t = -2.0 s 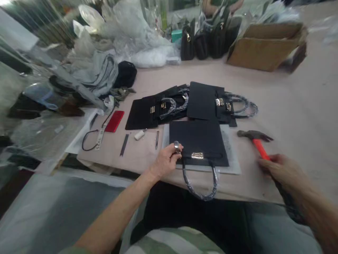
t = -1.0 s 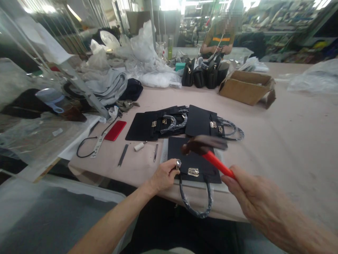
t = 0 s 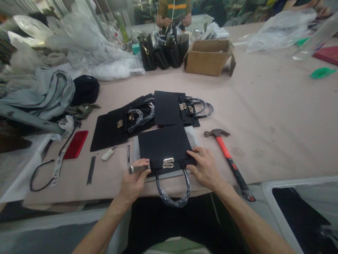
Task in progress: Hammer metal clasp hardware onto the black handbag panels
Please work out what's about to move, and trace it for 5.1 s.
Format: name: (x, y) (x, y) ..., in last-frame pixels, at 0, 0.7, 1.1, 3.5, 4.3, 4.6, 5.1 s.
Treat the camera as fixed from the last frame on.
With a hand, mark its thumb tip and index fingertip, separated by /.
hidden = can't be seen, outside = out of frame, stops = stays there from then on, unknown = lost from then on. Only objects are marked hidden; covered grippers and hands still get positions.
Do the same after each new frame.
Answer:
claw hammer with red and black handle: (230, 162) (230, 162) (230, 162) (242, 164) (229, 157) stops
wide two-pronged metal punch with white tape: (140, 169) (169, 150) (171, 150) (185, 156) (117, 155) (109, 161) (107, 170)
left hand: (147, 167)/(147, 164) (176, 155)/(177, 153) (176, 157)/(178, 155) (184, 161)/(184, 162) (126, 156)/(124, 161) (113, 168)/(110, 172) (146, 172)/(149, 173)
right hand: (188, 163)/(187, 152) (183, 169)/(185, 161) (184, 168)/(186, 161) (233, 152)/(237, 163) (183, 167)/(181, 158) (181, 163)/(178, 157) (187, 161)/(175, 160)

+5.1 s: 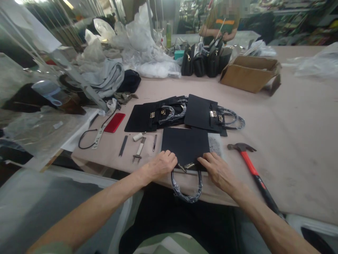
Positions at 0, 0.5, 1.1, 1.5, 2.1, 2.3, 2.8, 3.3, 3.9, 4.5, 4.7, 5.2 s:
wide two-pronged metal punch with white tape: (140, 150) (140, 150) (142, 145) (147, 144) (146, 148) stops
flat dark metal punch: (123, 145) (123, 145) (123, 145) (123, 145) (124, 144) (129, 138) (174, 144) (177, 151) (176, 152) (177, 153) stops
left hand: (170, 162)/(172, 164) (162, 164)/(173, 164) (141, 150)/(136, 150) (147, 148)/(144, 150) (128, 149)/(123, 150) (135, 143)/(130, 145) (179, 152)/(176, 148) (180, 156)/(182, 153) stops
right hand: (211, 165)/(198, 161) (208, 165)/(200, 164) (196, 166)/(200, 161) (196, 165)/(199, 161) (196, 166)/(199, 163) (196, 166)/(199, 163) (196, 166)/(199, 163) (196, 166)/(199, 163) (196, 166)/(199, 163) (196, 166)/(199, 163) (196, 166)/(200, 163) (229, 160)/(230, 157)

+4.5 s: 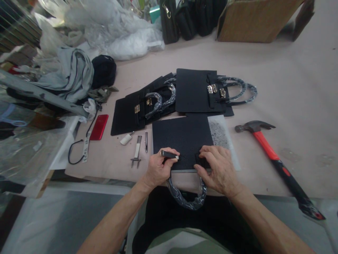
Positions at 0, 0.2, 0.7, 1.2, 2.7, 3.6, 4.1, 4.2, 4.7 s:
claw hammer with red and black handle: (275, 161) (275, 161) (275, 161) (272, 171) hidden (263, 164) stops
flat dark metal punch: (169, 155) (170, 153) (171, 154) (173, 156) (177, 157) (176, 162) (164, 151) (169, 152) (175, 152)
right hand: (196, 164)/(200, 159) (197, 164)/(200, 159) (238, 153)/(239, 147) (263, 160)/(266, 160) unknown

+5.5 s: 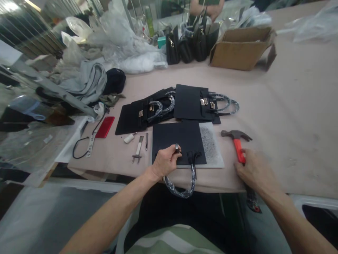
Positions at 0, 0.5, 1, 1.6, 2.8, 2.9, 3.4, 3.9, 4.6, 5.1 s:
claw hammer with red and black handle: (244, 167) (255, 144) (214, 167) (245, 164) (239, 161) stops
flat dark metal punch: (177, 149) (179, 146) (181, 148) (180, 146) (116, 142) (114, 151) stops
thin round metal punch: (147, 142) (147, 142) (147, 142) (147, 142) (147, 142) (147, 142) (147, 142) (145, 134) (171, 143) (174, 145)
left hand: (179, 153)/(181, 151) (179, 152)/(181, 152) (179, 153)/(181, 153) (180, 153)/(182, 151) (123, 145)/(123, 145) (133, 145)/(132, 147) (145, 142)/(143, 144) (148, 138)/(148, 138) (176, 146)/(175, 147) (176, 148)/(178, 149)
right hand: (238, 159)/(241, 152) (238, 145)/(235, 159) (220, 162)/(230, 176) (233, 151)/(235, 152) (185, 158)/(185, 147) stops

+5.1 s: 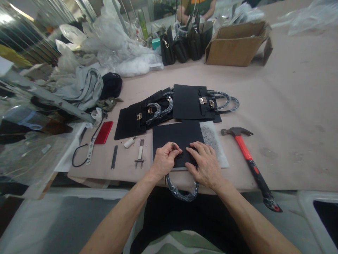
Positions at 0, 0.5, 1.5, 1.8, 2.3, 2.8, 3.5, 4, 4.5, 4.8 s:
claw hammer with red and black handle: (250, 162) (251, 164) (214, 177) (228, 169) (261, 169) (250, 161) stops
thin round metal punch: (175, 147) (177, 149) (179, 151) (180, 151) (180, 152) (154, 139) (138, 142) (130, 143) (132, 156) (132, 156)
left hand: (177, 150)/(180, 151) (178, 153)/(182, 155) (179, 154)/(182, 157) (179, 155)/(182, 157) (180, 155)/(183, 157) (163, 141)/(165, 144) (144, 152)/(140, 155) (132, 146)/(132, 149) (119, 145)/(117, 147) (118, 158)/(114, 160)
right hand: (186, 162)/(186, 150) (242, 158)/(249, 160) (210, 169)/(228, 179) (220, 162)/(231, 174) (248, 153)/(251, 161) (185, 165)/(184, 150) (185, 163)/(185, 148) stops

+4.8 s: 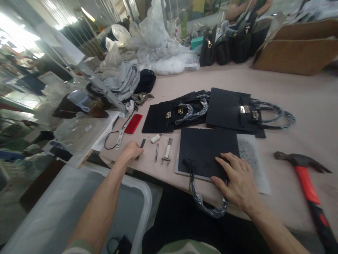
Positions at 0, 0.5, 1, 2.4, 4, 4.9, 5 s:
claw hammer with red and black handle: (311, 196) (311, 196) (311, 196) (311, 196) (332, 235) (296, 203) outside
flat dark metal punch: (141, 148) (160, 147) (185, 156) (200, 166) (208, 162) (208, 164) (208, 161)
left hand: (144, 151)/(140, 153) (164, 148)/(161, 147) (196, 158)/(191, 156) (207, 167)/(208, 165) (209, 166)/(210, 167) stops
right hand: (215, 174)/(216, 160) (215, 175)/(217, 159) (214, 176)/(216, 160) (215, 178)/(217, 161) (306, 199)/(321, 203) (293, 204)/(305, 224) outside

